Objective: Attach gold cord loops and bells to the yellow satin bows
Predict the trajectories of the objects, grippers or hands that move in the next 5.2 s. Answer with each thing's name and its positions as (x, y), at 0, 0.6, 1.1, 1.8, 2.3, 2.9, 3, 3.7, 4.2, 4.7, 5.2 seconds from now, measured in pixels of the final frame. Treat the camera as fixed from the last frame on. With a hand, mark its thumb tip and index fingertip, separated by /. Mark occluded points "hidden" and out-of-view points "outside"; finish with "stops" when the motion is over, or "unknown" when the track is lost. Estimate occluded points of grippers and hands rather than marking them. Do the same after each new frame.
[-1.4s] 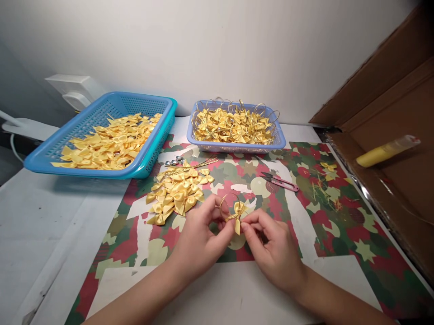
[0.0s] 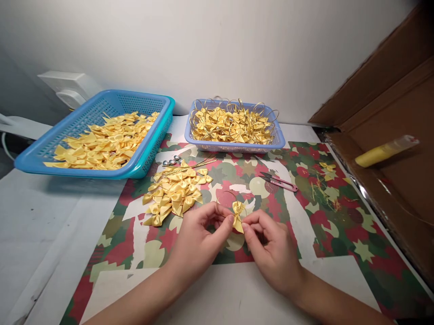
yellow satin bow with gold loop and bell: (238, 216) (238, 215) (239, 215) (239, 214) (236, 211) (241, 212) (242, 214) (240, 215) (236, 220) (241, 219) (248, 225)
needle with yellow thread: hidden hidden hidden hidden (239, 232) hidden hidden hidden (245, 238) (259, 213) (273, 208)
left hand: (234, 217)/(234, 226) (231, 218)/(228, 225) (230, 217)/(230, 224) (231, 217)/(231, 224) (228, 213)/(228, 223) (240, 212)/(235, 225) (240, 213)/(236, 223) (240, 219)/(237, 225) (233, 218)/(233, 225) (231, 220)/(230, 227) (239, 228)/(240, 233)
right hand: (245, 225)/(245, 236) (244, 226)/(245, 235) (245, 224)/(245, 235) (244, 224)/(244, 235) (242, 228)/(242, 239) (244, 223)/(238, 234) (244, 224)/(238, 233) (242, 224)/(237, 235) (246, 218)/(240, 217) (287, 203)/(284, 207) (282, 198)/(277, 206)

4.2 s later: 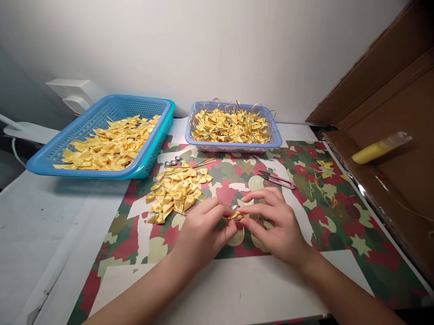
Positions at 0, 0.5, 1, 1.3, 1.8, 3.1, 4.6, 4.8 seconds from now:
yellow satin bow with gold loop and bell: (235, 216) (240, 216) (247, 221) (255, 232) (248, 235) (243, 225) (215, 212) (220, 212)
needle with yellow thread: (243, 233) (256, 208) (269, 203) (265, 207) (268, 221) (300, 204) (254, 179) (252, 183)
left hand: (232, 214)/(232, 221) (231, 217)/(230, 223) (239, 224)/(239, 229) (250, 232)/(245, 240) (240, 242)/(235, 242) (239, 225)/(237, 230) (233, 176)/(237, 169) (262, 214)/(258, 220)
right hand: (244, 214)/(239, 213) (282, 198)/(279, 202) (278, 194)/(273, 201) (270, 195)/(269, 200) (296, 185)/(302, 195) (396, 151)/(420, 161) (266, 180)/(262, 184) (226, 165)/(225, 167)

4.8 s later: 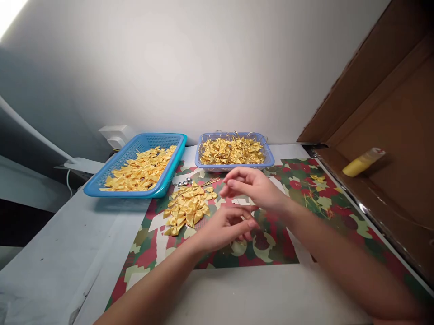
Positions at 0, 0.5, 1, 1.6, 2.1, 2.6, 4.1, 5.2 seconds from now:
yellow satin bow with gold loop and bell: (224, 222) (235, 223) (233, 226) (243, 212) (243, 217) (241, 217) (238, 220) (238, 227)
needle with yellow thread: (247, 196) (246, 204) (244, 211) (263, 193) (261, 198) (261, 196) (240, 202) (240, 201)
left hand: (257, 221)/(256, 229) (238, 202)/(243, 221) (239, 211)/(246, 233) (238, 214)/(249, 212) (238, 220)/(244, 219) (238, 220)/(239, 221) (245, 171)/(242, 187) (245, 169)/(241, 186)
right hand: (226, 183)/(226, 184) (240, 200)/(226, 198) (251, 208)/(251, 216) (282, 179)/(282, 186) (275, 184)/(276, 192) (277, 182)/(277, 187) (251, 205)/(250, 206) (242, 216)/(243, 220)

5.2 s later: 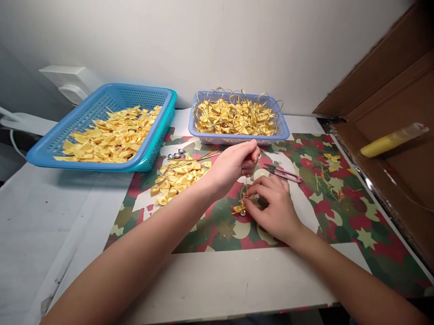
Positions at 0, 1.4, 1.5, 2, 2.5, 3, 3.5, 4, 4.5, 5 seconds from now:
needle with yellow thread: (250, 181) (245, 180) (243, 179) (237, 177) (238, 185) (238, 178) (235, 175) stops
left hand: (258, 139)/(253, 161) (248, 137)/(247, 155) (246, 135)/(244, 152) (236, 125)/(234, 142) (246, 127)/(241, 144) (243, 122)/(238, 143) (226, 113)/(229, 130) (220, 108)/(222, 124) (223, 110)/(224, 127) (205, 106)/(203, 124)
right hand: (246, 197)/(247, 201) (251, 196)/(246, 201) (248, 197)/(245, 203) (248, 205)/(244, 208) (242, 192)/(239, 196) (241, 196)/(241, 201) (241, 198)/(240, 204) (242, 199)/(241, 205) (246, 199)/(242, 205) (246, 200)/(247, 207)

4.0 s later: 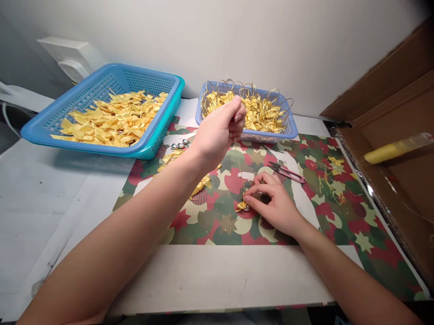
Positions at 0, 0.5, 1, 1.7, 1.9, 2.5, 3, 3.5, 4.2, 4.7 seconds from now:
yellow satin bow with gold loop and bell: (242, 206) (243, 205) (244, 203) (251, 190) (258, 182) (257, 196) (259, 180) (256, 190) stops
needle with yellow thread: (241, 169) (240, 174) (241, 171) (254, 220) (265, 272) hidden hidden hidden hidden hidden
left hand: (233, 97)/(235, 114) (236, 100)/(237, 118) (218, 93)/(216, 111) (292, 302)/(276, 292) (253, 223)/(247, 232) (264, 189)/(262, 186) (256, 180)/(254, 179) (251, 191)/(252, 193) (253, 191)/(243, 207) (255, 192)/(246, 210)
right hand: (245, 195)/(244, 201) (249, 195)/(244, 201) (249, 196)/(249, 203) (262, 185)/(255, 190) (270, 180)/(262, 185) (272, 191)/(257, 196) (255, 194)/(262, 194) (266, 192)/(262, 203) (265, 194)/(267, 208) (265, 201)/(268, 206)

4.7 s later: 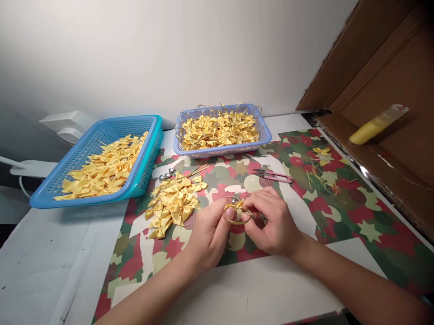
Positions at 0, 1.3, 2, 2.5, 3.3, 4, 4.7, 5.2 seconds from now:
yellow satin bow with gold loop and bell: (237, 207) (238, 210) (234, 207) (230, 203) (230, 204) (226, 202) (236, 217) (237, 218)
pink thread snips: (274, 176) (274, 176) (271, 173) (254, 206) (254, 205) (265, 175) (263, 179) (263, 179)
left hand: (234, 209)/(230, 228) (233, 210)/(231, 224) (228, 204)/(227, 226) (229, 205)/(224, 227) (230, 209)/(223, 229) (218, 200)/(222, 217) (233, 211)/(227, 234) (235, 215)/(230, 208)
right hand: (247, 215)/(250, 219) (240, 208)/(248, 219) (272, 176)/(271, 179) (259, 207)/(258, 209) (255, 205)/(257, 212) (264, 177)/(265, 174) (239, 209)/(257, 226) (239, 209)/(256, 226)

